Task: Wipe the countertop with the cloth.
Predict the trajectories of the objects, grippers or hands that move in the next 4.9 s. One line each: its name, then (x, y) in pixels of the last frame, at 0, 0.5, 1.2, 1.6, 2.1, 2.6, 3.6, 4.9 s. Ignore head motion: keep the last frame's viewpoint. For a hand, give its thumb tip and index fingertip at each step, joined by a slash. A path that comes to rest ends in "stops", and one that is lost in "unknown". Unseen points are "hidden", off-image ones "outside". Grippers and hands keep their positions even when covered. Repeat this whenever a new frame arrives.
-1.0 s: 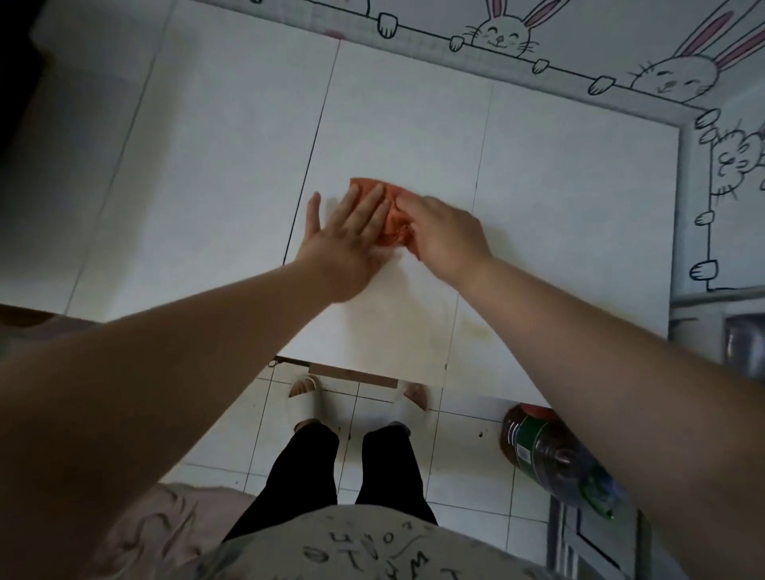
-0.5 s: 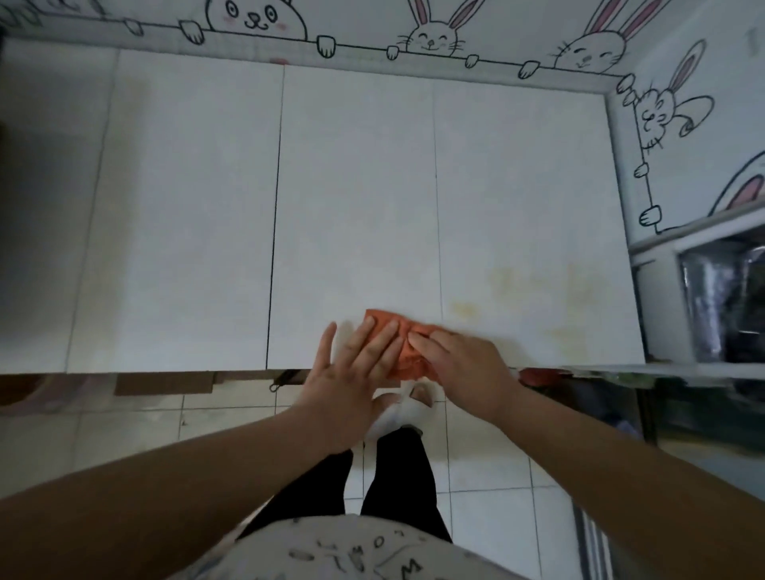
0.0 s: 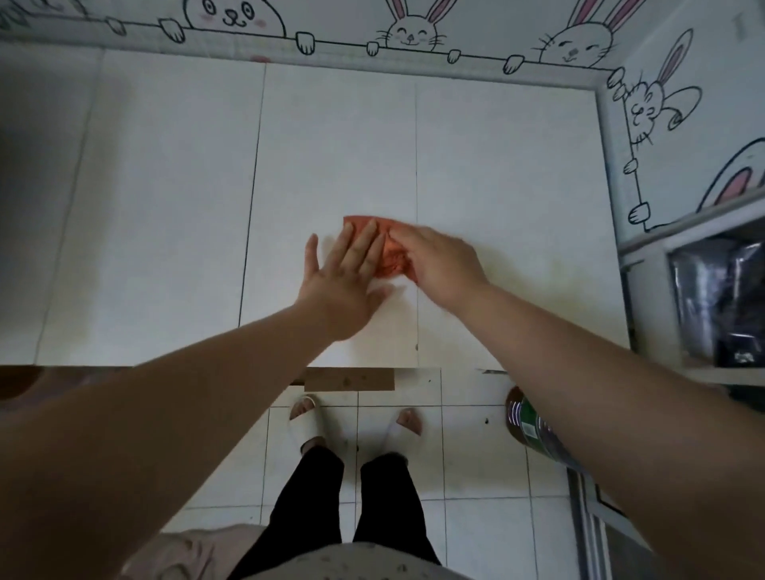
orange cloth: (381, 245) (424, 329) (464, 346) (475, 249) (505, 318) (517, 250) (550, 239) (596, 266)
left hand: (389, 283)/(380, 231) (424, 374)/(422, 318) (464, 398)/(454, 339) (476, 284)/(478, 234) (504, 364)/(504, 305) (517, 286)/(522, 236) (555, 272)/(554, 225) (602, 298)/(610, 259)
right hand: (397, 255)/(391, 232) (445, 345)/(430, 319) (484, 379)/(471, 340) (491, 268)/(482, 240) (519, 351)/(513, 312) (532, 270)/(525, 246) (568, 258)/(560, 232) (611, 286)/(608, 260)

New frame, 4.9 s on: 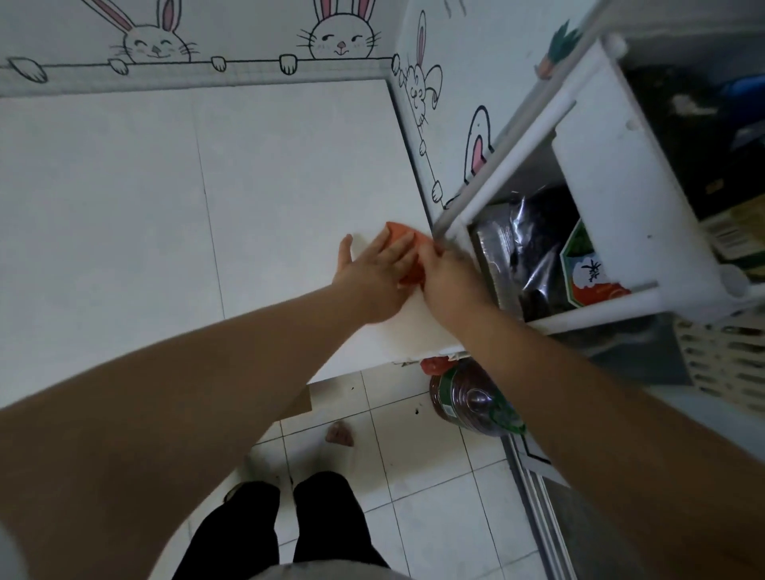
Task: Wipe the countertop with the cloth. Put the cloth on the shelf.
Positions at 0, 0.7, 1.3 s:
orange cloth: (408, 251) (418, 330) (687, 169)
left hand: (415, 282)/(419, 242) (402, 354)/(407, 308) (626, 267)/(620, 178)
right hand: (425, 267)/(420, 242) (439, 317)/(438, 318) outside

